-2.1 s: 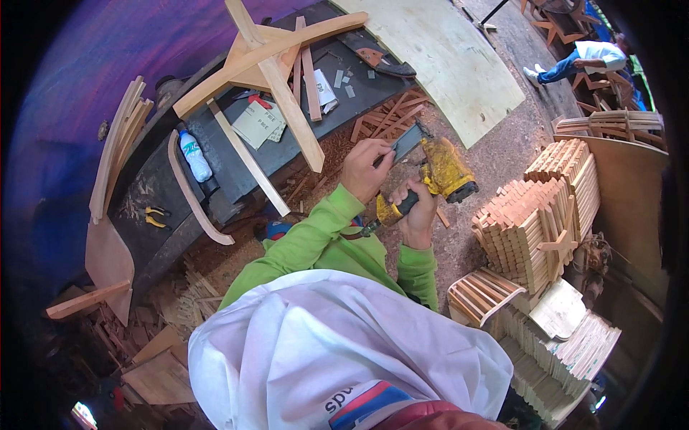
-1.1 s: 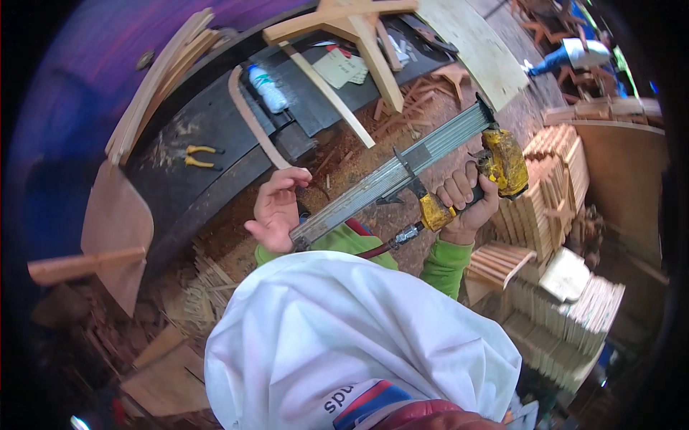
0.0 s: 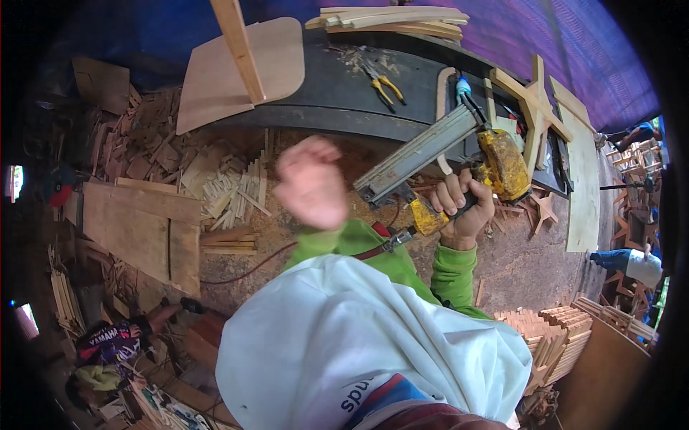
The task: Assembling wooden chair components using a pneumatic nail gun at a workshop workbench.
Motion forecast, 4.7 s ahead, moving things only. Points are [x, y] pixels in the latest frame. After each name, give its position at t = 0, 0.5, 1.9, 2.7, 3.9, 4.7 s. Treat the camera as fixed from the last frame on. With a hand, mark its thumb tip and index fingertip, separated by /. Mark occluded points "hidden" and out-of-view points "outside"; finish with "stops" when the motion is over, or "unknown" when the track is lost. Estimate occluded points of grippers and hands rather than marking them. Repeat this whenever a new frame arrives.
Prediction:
yellow pneumatic nail gun: [463, 172] [322, 89] [346, 90] [341, 85] [348, 85] [348, 85]
plywood chair seat with attached upright: [241, 73] [241, 73] [240, 73] [213, 92] [251, 84] [247, 74]
left hand: [269, 197]/[302, 151] [230, 94]/[289, 70] [281, 82]/[259, 78] [172, 131]/[172, 132] [184, 76]/[175, 83] [323, 34]/[325, 44]
right hand: [477, 180]/[468, 191] [386, 128]/[374, 137] [356, 93]/[356, 98] [340, 87]/[365, 82] [246, 161]/[251, 155] [372, 27]/outside

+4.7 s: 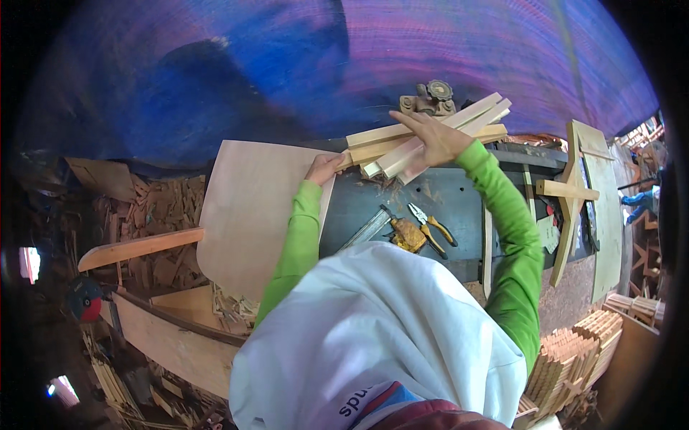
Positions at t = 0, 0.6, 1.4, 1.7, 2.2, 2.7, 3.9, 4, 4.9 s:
curved reddish wooden slat: [382, 145] [391, 152] [332, 137] [268, 168] [254, 218] [251, 230] [241, 239] [243, 237] [240, 248]
bundle of pale wooden slats: [431, 140] [434, 141] [429, 146] [431, 142] [428, 140] [425, 140] [425, 154] stops
left hand: [344, 153]/[347, 163] [343, 165]/[344, 174] [238, 158]/[246, 159] [178, 213]/[184, 209] [193, 318]/[198, 307] [210, 325]/[214, 317] [204, 329]/[210, 323] [203, 324]/[210, 318] [202, 336]/[209, 328]
right hand: [414, 169]/[399, 112] [446, 159]/[412, 120] [435, 149]/[418, 126] [435, 147]/[424, 126] [427, 149]/[424, 129] [414, 145]/[415, 121] [414, 159]/[410, 133] [411, 161]/[407, 132] [408, 169]/[394, 136]

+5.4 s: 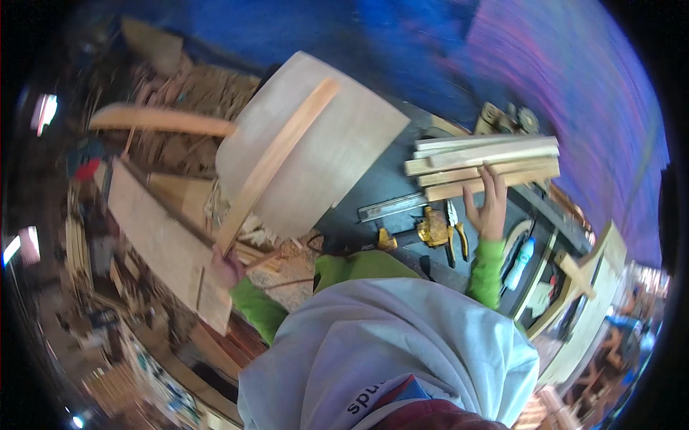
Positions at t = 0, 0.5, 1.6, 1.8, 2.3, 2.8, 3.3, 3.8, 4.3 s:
plywood chair seat with attached upright: [306, 145] [306, 145] [306, 145] [306, 145] [306, 145] [291, 151] [266, 162] [278, 186] [278, 186]
curved reddish wooden slat: [271, 159] [240, 193] [373, 269] [349, 269] [385, 292] [416, 287] [303, 186] [244, 222] [243, 228]
bundle of pale wooden slats: [484, 164] [463, 161] stops
left hand: [215, 249]/[220, 242] [163, 269]/[168, 262] [118, 377]/[115, 381] [123, 381]/[133, 382] [174, 413]/[177, 396] [292, 208]/[299, 212] [244, 217]/[244, 213] [230, 243]/[211, 244] [244, 226]/[238, 211]
right hand: [468, 187]/[482, 168] [323, 200]/[309, 162] [313, 272]/[328, 270] [304, 272]/[318, 272] [339, 284]/[354, 279] [345, 284]/[361, 277] [273, 229]/[286, 218] [213, 232]/[221, 214] [208, 244]/[211, 229]

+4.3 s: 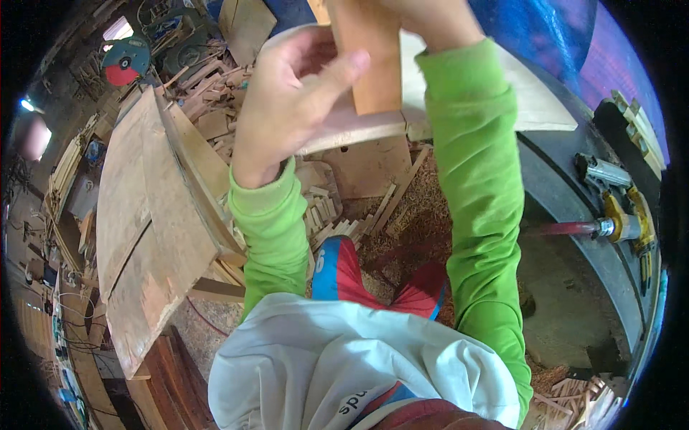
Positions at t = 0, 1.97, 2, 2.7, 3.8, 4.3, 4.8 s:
curved reddish wooden slat: [368, 43] [350, 26] [349, 25] [320, 18] [313, 3] [310, 0] [335, 11]
left hand: [365, 52]/[353, 41] [389, 84]/[372, 48] [392, 85]/[375, 49] [374, 92]/[353, 50] [374, 93]/[349, 51] [375, 91]/[356, 50] [383, 85]/[364, 49]

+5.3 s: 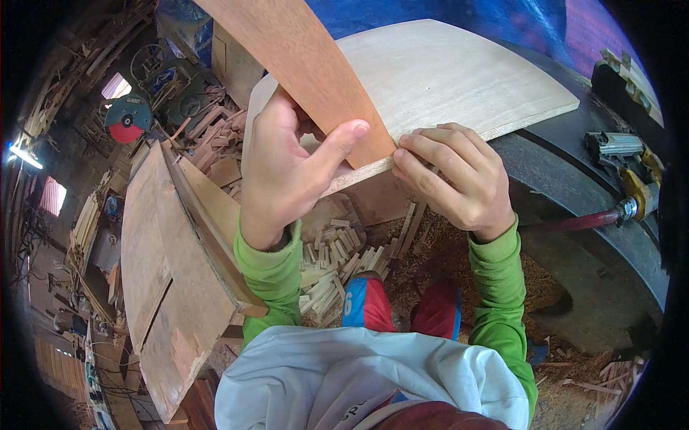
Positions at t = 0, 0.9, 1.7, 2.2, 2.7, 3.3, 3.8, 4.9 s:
yellow pneumatic nail gun: [632, 167] [632, 167] [632, 167] [632, 151] [651, 227] [473, 246] [401, 228] [379, 224]
curved reddish wooden slat: [299, 59] [273, 58] [279, 43] [326, 44] [320, 41] [294, 44] [275, 67] [278, 62]
left hand: [361, 121]/[338, 91] [350, 132]/[322, 95] [342, 121]/[323, 87] [372, 105]/[350, 82] [372, 112]/[350, 88] [370, 121]/[350, 94] [349, 135]/[313, 96] [352, 133]/[311, 95]
right hand: [421, 171]/[412, 150] [439, 170]/[447, 149] [640, 249]/[638, 230] [636, 152]/[644, 155] unknown

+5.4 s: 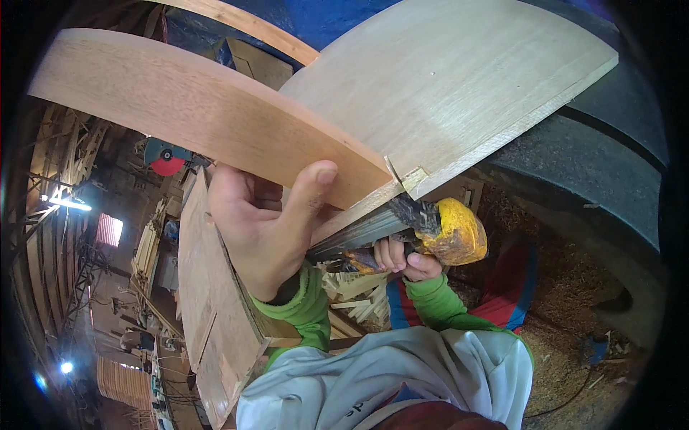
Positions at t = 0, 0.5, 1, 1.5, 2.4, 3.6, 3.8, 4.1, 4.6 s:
yellow pneumatic nail gun: [418, 234] [411, 234] [406, 233] [401, 239] [403, 233] [474, 266] [514, 288] [547, 315] [650, 142]
plywood chair seat with attached upright: [444, 86] [444, 86] [444, 86] [444, 86] [444, 86] [433, 86] [423, 68] [416, 62] [399, 52]
curved reddish wooden slat: [215, 113] [205, 105] [206, 110] [205, 108] [200, 106] [253, 85] [270, 67] [232, 98] [214, 133]
left hand: [325, 162]/[281, 130] [326, 160]/[283, 122] [323, 156]/[286, 124] [317, 157]/[284, 116] [288, 150]/[274, 110] [316, 123]/[297, 101] [329, 111]/[324, 101] [364, 160]/[344, 143] [281, 123]/[327, 103]
right hand: [417, 261]/[396, 261] [417, 262]/[389, 231] [407, 260]/[382, 233] [405, 267]/[376, 238] [410, 256]/[383, 227] [482, 293]/[464, 243] [528, 321]/[515, 282] [548, 366]/[516, 356] unknown

